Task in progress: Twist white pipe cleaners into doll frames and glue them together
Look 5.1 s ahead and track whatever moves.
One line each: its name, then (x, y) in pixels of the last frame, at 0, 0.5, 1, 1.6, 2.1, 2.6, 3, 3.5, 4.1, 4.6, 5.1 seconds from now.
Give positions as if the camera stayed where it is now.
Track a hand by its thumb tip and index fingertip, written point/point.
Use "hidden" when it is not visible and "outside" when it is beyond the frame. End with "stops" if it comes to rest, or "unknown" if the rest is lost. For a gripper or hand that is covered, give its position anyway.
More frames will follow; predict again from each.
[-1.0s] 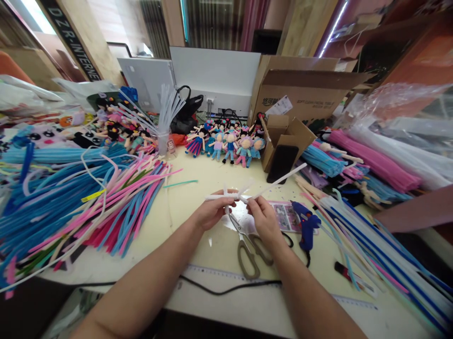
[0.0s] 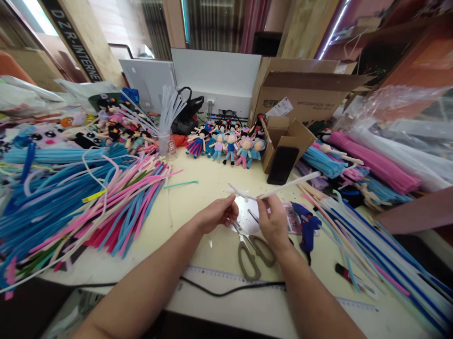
white pipe cleaner doll frame: (246, 196) (235, 201) (235, 198) (232, 194) (232, 197) (236, 195) (236, 196) (231, 199) (235, 200) (245, 193) (246, 194)
left hand: (237, 193)/(238, 213) (239, 206)/(237, 205) (238, 206)/(238, 203) (219, 180)/(231, 198) (232, 197)/(230, 194) (233, 200)/(232, 193) (234, 198)/(233, 195) (227, 189)/(227, 191) (232, 200)/(233, 199) (211, 180)/(214, 186) (237, 204)/(236, 210)
right hand: (258, 201)/(257, 204) (247, 205)/(242, 208) (243, 204)/(246, 213) (247, 201)/(245, 208) (246, 204)/(243, 205) (246, 200)/(246, 208) (245, 203)/(249, 211) (241, 206)/(245, 212) (245, 204)/(249, 210) (255, 199)/(259, 205) (259, 200)/(257, 203)

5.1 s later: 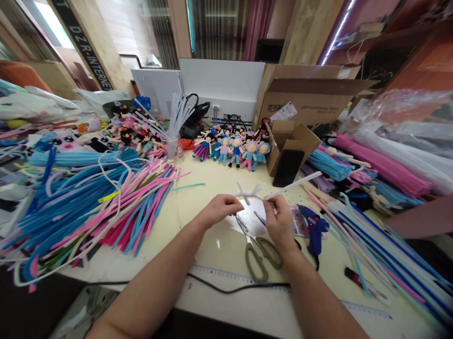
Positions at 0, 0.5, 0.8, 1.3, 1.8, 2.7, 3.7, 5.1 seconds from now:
white pipe cleaner doll frame: (253, 196) (242, 202) (239, 202) (240, 201) (242, 197) (238, 201) (250, 192) (239, 202)
left hand: (244, 206)/(243, 211) (245, 204)/(246, 202) (246, 208)/(244, 204) (244, 209)/(248, 202) (246, 204)/(245, 201) (246, 198)/(244, 208) stops
right hand: (265, 201)/(264, 204) (254, 207)/(249, 208) (251, 207)/(247, 208) (250, 205)/(254, 215) (251, 203)/(252, 215) (252, 208)/(247, 211) (263, 199)/(265, 207) (248, 206)/(250, 215)

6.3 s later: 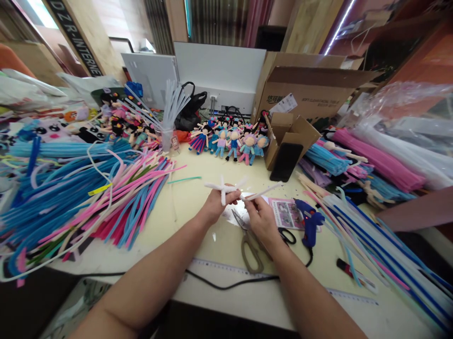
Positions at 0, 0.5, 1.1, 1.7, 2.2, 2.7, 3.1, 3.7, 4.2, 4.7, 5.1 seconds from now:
white pipe cleaner doll frame: (234, 191) (237, 191) (236, 196) (235, 196) (234, 192) (234, 192) (234, 193) (233, 194) (229, 192) (248, 186) (236, 189)
left hand: (242, 192)/(240, 197) (242, 196)/(241, 193) (235, 184)/(242, 206) (239, 198)/(240, 201) (239, 202)/(242, 200) (238, 201)/(240, 195) (240, 200)/(241, 196) (242, 193)/(237, 201) (240, 195)/(238, 197) (240, 199)/(244, 192) (235, 189)/(234, 187)
right hand: (246, 200)/(243, 204) (251, 197)/(254, 206) (250, 203)/(242, 201) (250, 201)/(243, 200) (247, 199)/(250, 207) (247, 198)/(249, 207) (248, 200)/(247, 206) (248, 201)/(245, 207) (246, 199)/(245, 206) (262, 193)/(263, 200) (249, 198)/(250, 205)

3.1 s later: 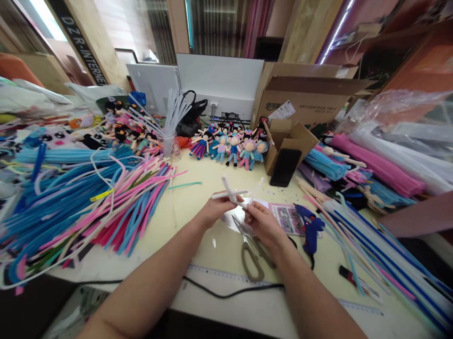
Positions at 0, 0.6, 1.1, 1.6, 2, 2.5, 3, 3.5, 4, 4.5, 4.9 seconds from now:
white pipe cleaner doll frame: (234, 199) (232, 199) (229, 197) (248, 191) (236, 194) (237, 197) (240, 200) (234, 199) (237, 199) (236, 197) (232, 195)
left hand: (240, 206)/(241, 201) (242, 198)/(237, 207) (240, 201)/(238, 203) (240, 204)/(244, 198) (235, 194)/(234, 192) (234, 198)/(235, 194) (237, 193)/(242, 205) (237, 205)/(240, 201) (240, 206)/(241, 197) (241, 199)/(238, 196) (238, 198)/(239, 190)
right hand: (247, 205)/(247, 212) (248, 207)/(245, 212) (246, 204)/(245, 211) (261, 198)/(263, 206) (249, 203)/(250, 210) (248, 205)/(250, 212) (252, 205)/(251, 212) (247, 204)/(246, 211) (250, 203)/(253, 211) (249, 206)/(249, 212) (245, 203)/(242, 211)

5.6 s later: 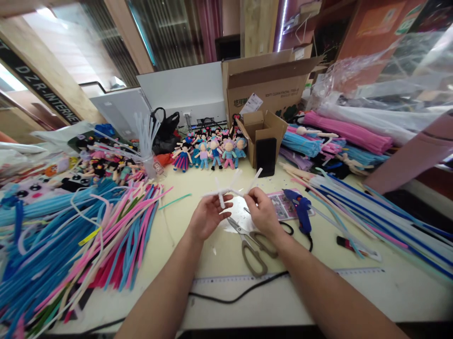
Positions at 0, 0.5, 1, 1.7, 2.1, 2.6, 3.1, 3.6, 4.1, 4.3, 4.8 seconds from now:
white pipe cleaner doll frame: (230, 192) (221, 199) (220, 202) (231, 197) (225, 204) (221, 203) stops
left hand: (216, 194)/(226, 194) (221, 199)/(223, 197) (219, 206)/(222, 201) (219, 194)/(236, 213) (225, 201)/(227, 208) (226, 203)/(226, 204) (228, 207)/(228, 202) (226, 204)/(227, 202) (226, 202)/(226, 199) (224, 201)/(224, 201) (223, 203)/(225, 196)
right hand: (246, 196)/(248, 203) (236, 203)/(238, 211) (233, 207)/(237, 213) (247, 198)/(245, 206) (237, 205)/(236, 212) (237, 204)/(239, 211) (236, 205)/(240, 211) (234, 204)/(236, 212) (236, 204)/(240, 212) (235, 205)/(239, 213) (232, 206)/(235, 212)

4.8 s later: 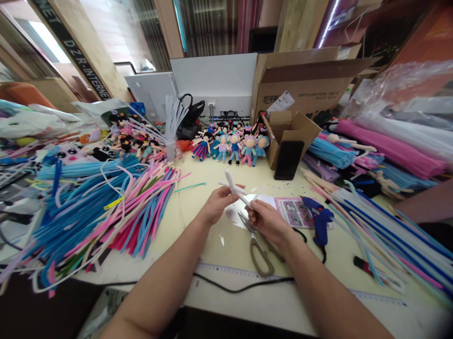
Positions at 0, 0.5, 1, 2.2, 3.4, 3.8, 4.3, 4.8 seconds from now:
left hand: (240, 196)/(242, 190) (241, 196)/(242, 183) (238, 190)/(241, 192) (236, 187)/(241, 201) (242, 198)/(242, 191) (236, 201)/(239, 193) (239, 198)/(242, 194) (234, 186)/(243, 193)
right hand: (249, 201)/(250, 208) (258, 197)/(262, 205) (253, 201)/(255, 208) (256, 201)/(256, 209) (253, 200)/(257, 208) (250, 203)/(252, 210) (249, 205)/(254, 209) (259, 200)/(260, 207)

